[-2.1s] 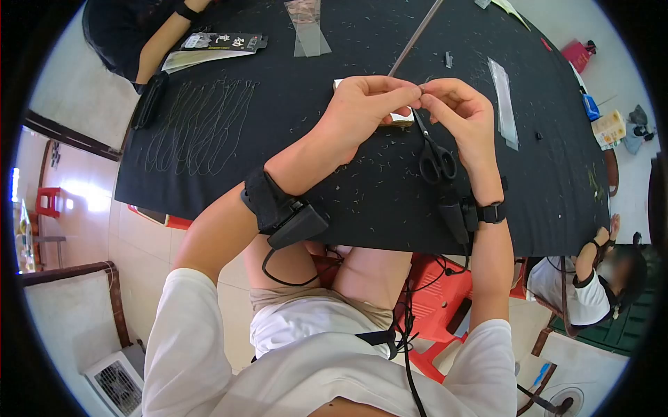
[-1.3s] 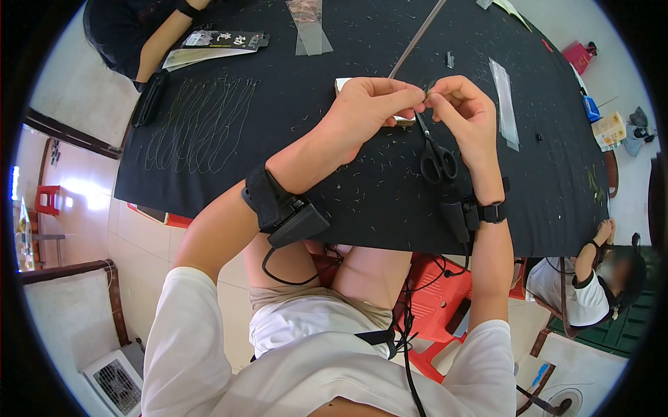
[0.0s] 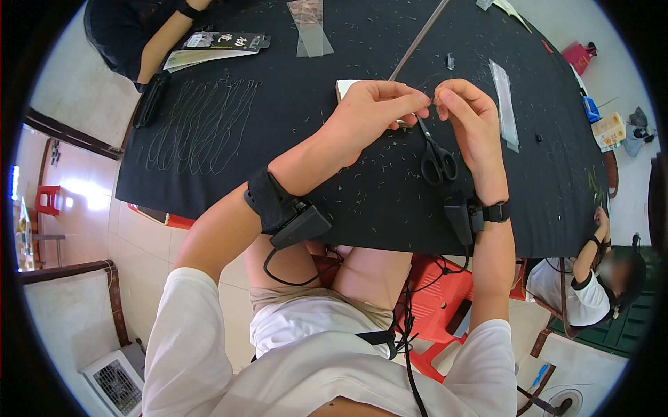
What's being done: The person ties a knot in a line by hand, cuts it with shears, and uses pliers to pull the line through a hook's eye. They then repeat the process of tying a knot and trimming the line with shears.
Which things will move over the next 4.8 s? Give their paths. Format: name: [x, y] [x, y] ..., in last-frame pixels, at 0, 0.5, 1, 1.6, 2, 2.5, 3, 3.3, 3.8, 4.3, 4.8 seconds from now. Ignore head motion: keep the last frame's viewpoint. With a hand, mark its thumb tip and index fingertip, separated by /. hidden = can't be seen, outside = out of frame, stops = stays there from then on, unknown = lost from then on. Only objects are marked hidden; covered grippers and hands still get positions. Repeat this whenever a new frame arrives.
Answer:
thin fishing line with hook: [432, 101] [431, 101] [428, 102] [427, 99] [427, 100] [428, 99] [428, 101] [427, 100] [431, 99] [422, 110] [421, 109]
right hand: [446, 94]/[437, 89] [444, 95]/[435, 89] [444, 95]/[432, 92] [434, 103]/[429, 97] [435, 102]/[428, 95] [438, 103]/[434, 93] [440, 99]/[433, 93] [437, 99]/[430, 95] [440, 100]/[433, 92] [423, 136]/[422, 131] [422, 124]/[421, 121]

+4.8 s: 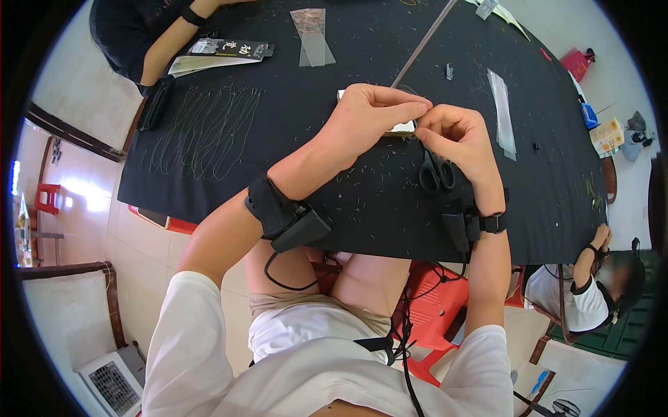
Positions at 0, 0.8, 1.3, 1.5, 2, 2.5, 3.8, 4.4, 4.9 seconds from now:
thin fishing line with hook: [420, 119] [414, 117] [418, 122] [418, 121] [419, 119] [421, 115] [394, 141] [393, 146] [382, 154]
left hand: [422, 109]/[425, 106] [408, 87]/[418, 92] [419, 107]/[422, 108] [420, 107]/[424, 106] [421, 107]/[423, 106] [415, 106]/[417, 111] [385, 48]/[406, 37] [392, 51]/[408, 130] [373, 33]/[417, 20]
right hand: [421, 133]/[419, 130] [416, 150]/[415, 149] [417, 142]/[418, 138] [421, 138]/[420, 134] [422, 135]/[420, 131] [426, 129]/[423, 127] [403, 169]/[402, 167] [401, 171]/[400, 168] [396, 185]/[394, 183]

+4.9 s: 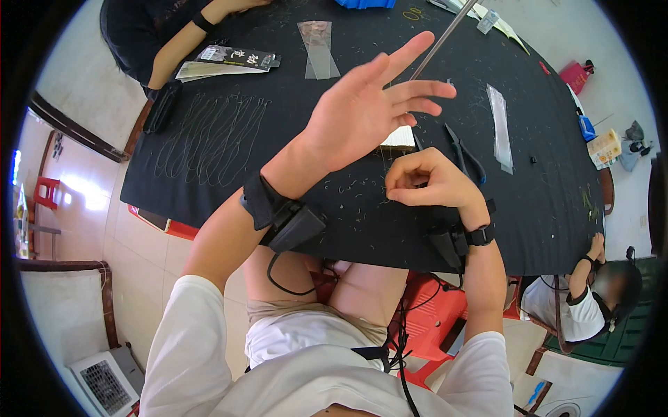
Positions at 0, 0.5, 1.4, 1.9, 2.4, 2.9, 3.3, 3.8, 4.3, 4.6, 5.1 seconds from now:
thin fishing line with hook: [384, 167] [383, 168] [385, 146] [423, 126] [413, 133] [412, 133] [414, 125] stops
left hand: [380, 53]/[421, 40] [392, 123]/[412, 14] [334, 37]/[414, 31] [414, 128]/[439, 97] [406, 137]/[415, 120] [406, 134]/[403, 129] [405, 128]/[403, 125] [410, 121]/[408, 118] [412, 123]/[410, 121] [414, 121]/[414, 122] [408, 122]/[406, 121]
right hand: [396, 197]/[394, 195] [392, 207]/[391, 204] [398, 179]/[397, 174] [429, 130]/[433, 128] [420, 139]/[425, 136] [416, 140]/[422, 137] [425, 130]/[428, 125] [416, 138]/[425, 130] [420, 136]/[426, 131] stops

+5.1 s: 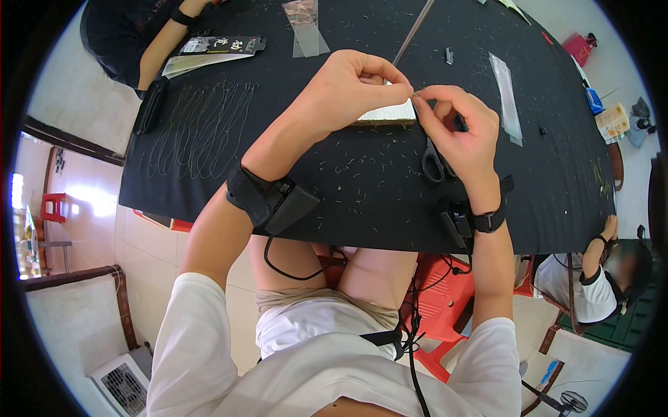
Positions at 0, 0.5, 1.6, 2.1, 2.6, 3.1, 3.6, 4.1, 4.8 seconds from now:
thin fishing line with hook: [413, 93] [412, 99] [422, 92] [417, 89] [416, 89] [396, 79] [371, 74] [371, 77] [370, 79]
blue-handled pliers: [459, 124] [459, 124] [459, 124] [459, 124] [465, 126] [478, 104] [433, 119] [401, 122] [398, 121]
left hand: [403, 92]/[401, 92] [404, 98]/[397, 95] [410, 92]/[407, 87] [403, 87]/[401, 83] [402, 89]/[400, 86] [387, 74]/[386, 76] [365, 71]/[363, 71] [363, 77]/[357, 75] [362, 81]/[359, 78]
right hand: [420, 104]/[425, 98] [419, 110]/[421, 103] [428, 102]/[433, 93] [455, 135]/[465, 134] [469, 140]/[479, 126] [505, 103]/[484, 126] [458, 136]/[445, 146] [416, 162]/[429, 155] [412, 161]/[428, 155]

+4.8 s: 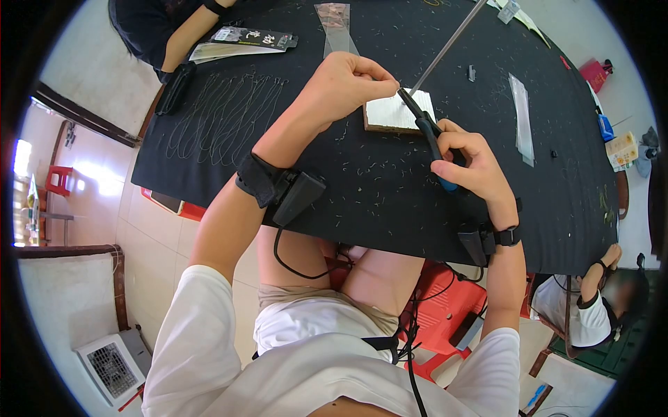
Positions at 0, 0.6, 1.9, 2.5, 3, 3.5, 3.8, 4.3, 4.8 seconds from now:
blue-handled pliers: [429, 129] [429, 130] [427, 127] [429, 127] [427, 128] [424, 129] [424, 128] [428, 129] [492, 120]

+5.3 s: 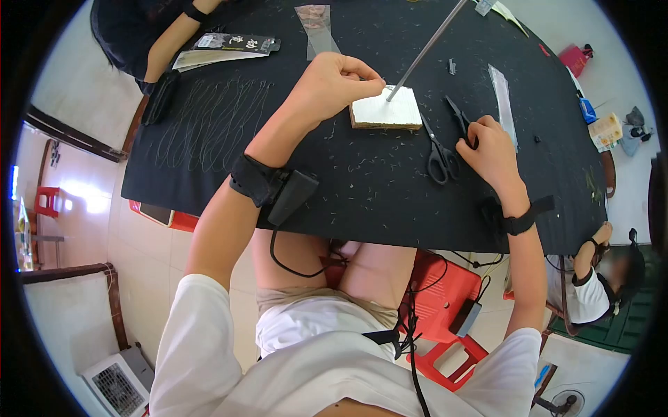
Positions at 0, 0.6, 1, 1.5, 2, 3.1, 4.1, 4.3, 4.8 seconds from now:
thin fishing line with hook: [388, 87] [386, 80] [388, 79] [378, 60] [371, 55] [375, 55] stops
black scissors: [437, 152] [442, 152] [458, 143] [430, 82] [407, 97] stops
blue-handled pliers: [461, 120] [482, 139] stops
left hand: [380, 87]/[374, 84] [378, 82]/[376, 79] [381, 78]/[377, 78] [370, 58]/[368, 63] [362, 54]/[360, 58] [369, 55]/[367, 56] unknown
right hand: [465, 141]/[476, 143] [446, 167]/[461, 164] [472, 157]/[452, 159] [428, 116]/[406, 96] [406, 127]/[403, 114] [411, 121]/[428, 116] [409, 122]/[423, 121] [408, 122]/[424, 122] [407, 124]/[426, 127]

